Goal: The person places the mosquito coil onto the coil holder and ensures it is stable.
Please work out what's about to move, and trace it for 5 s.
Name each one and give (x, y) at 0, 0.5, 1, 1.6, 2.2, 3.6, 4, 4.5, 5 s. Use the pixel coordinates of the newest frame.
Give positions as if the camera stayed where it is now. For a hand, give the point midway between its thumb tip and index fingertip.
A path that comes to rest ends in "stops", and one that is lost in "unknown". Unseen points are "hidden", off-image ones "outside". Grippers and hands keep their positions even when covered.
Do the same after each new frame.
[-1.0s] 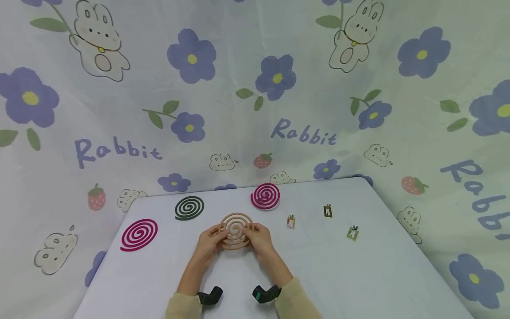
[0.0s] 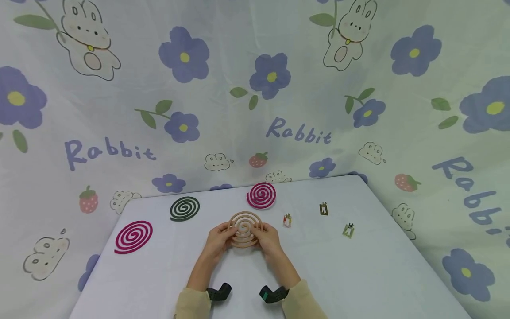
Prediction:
tan mosquito coil: (245, 229) (250, 228) (258, 229) (266, 228) (272, 228) (284, 216) (285, 214) stops
left hand: (231, 229) (238, 228) (245, 228) (254, 228) (260, 226) (274, 214) (277, 215) (280, 213) (282, 213)
right hand: (246, 230) (253, 229) (259, 228) (268, 227) (274, 225) (285, 215) stops

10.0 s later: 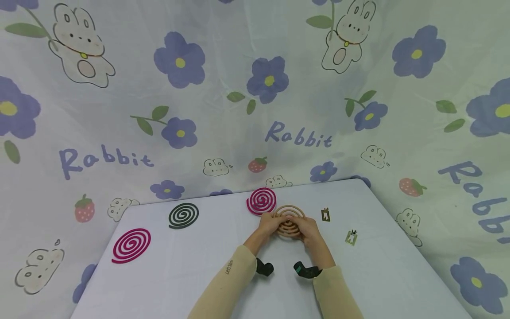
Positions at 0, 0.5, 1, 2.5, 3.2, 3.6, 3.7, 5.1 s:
left hand: (282, 222) (282, 223) (282, 222) (279, 216) (275, 219) (272, 221) (270, 221) (246, 255)
right hand: (285, 220) (285, 221) (286, 220) (289, 220) (294, 222) (300, 224) (300, 226) (289, 243)

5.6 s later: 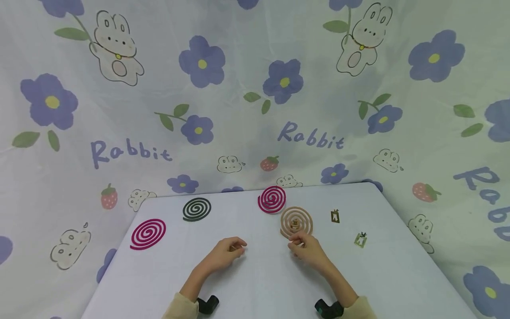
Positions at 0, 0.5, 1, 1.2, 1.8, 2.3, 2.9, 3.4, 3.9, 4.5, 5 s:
magenta mosquito coil: (148, 234) (148, 234) (148, 234) (148, 234) (148, 234) (148, 234) (149, 232) (149, 232) (150, 232) (156, 235) (165, 238)
left hand: (240, 251) (217, 250) (196, 248) (186, 246) (160, 239) (150, 237) (150, 238) (154, 244) (152, 244) (156, 249) (165, 253)
right hand: (285, 246) (272, 248) (264, 250) (261, 249) (255, 251) (247, 254) (236, 256) (225, 259) (220, 260) (220, 259) (216, 257)

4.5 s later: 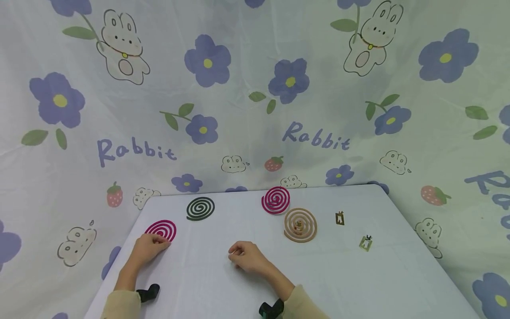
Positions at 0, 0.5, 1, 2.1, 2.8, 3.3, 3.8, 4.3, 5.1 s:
magenta mosquito coil: (160, 234) (169, 237) (178, 239) (203, 244) (210, 246) (208, 246) (210, 246) stops
left hand: (160, 247) (169, 252) (178, 255) (203, 261) (203, 257) (185, 244) (184, 248) (190, 249) (193, 244)
right hand: (223, 259) (219, 257) (215, 255) (214, 251) (215, 249) (214, 244) (213, 246) (213, 248) (216, 241)

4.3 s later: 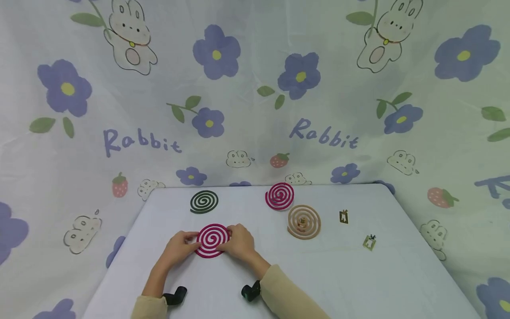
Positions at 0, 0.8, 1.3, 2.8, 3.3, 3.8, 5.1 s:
magenta mosquito coil: (214, 240) (215, 237) (223, 228) (257, 221) (270, 219) (280, 219) (304, 216)
left hand: (193, 242) (197, 238) (205, 228) (239, 219) (253, 217) (265, 216) (289, 212)
right hand: (216, 242) (220, 236) (228, 224) (262, 215) (275, 214) (286, 215) (309, 210)

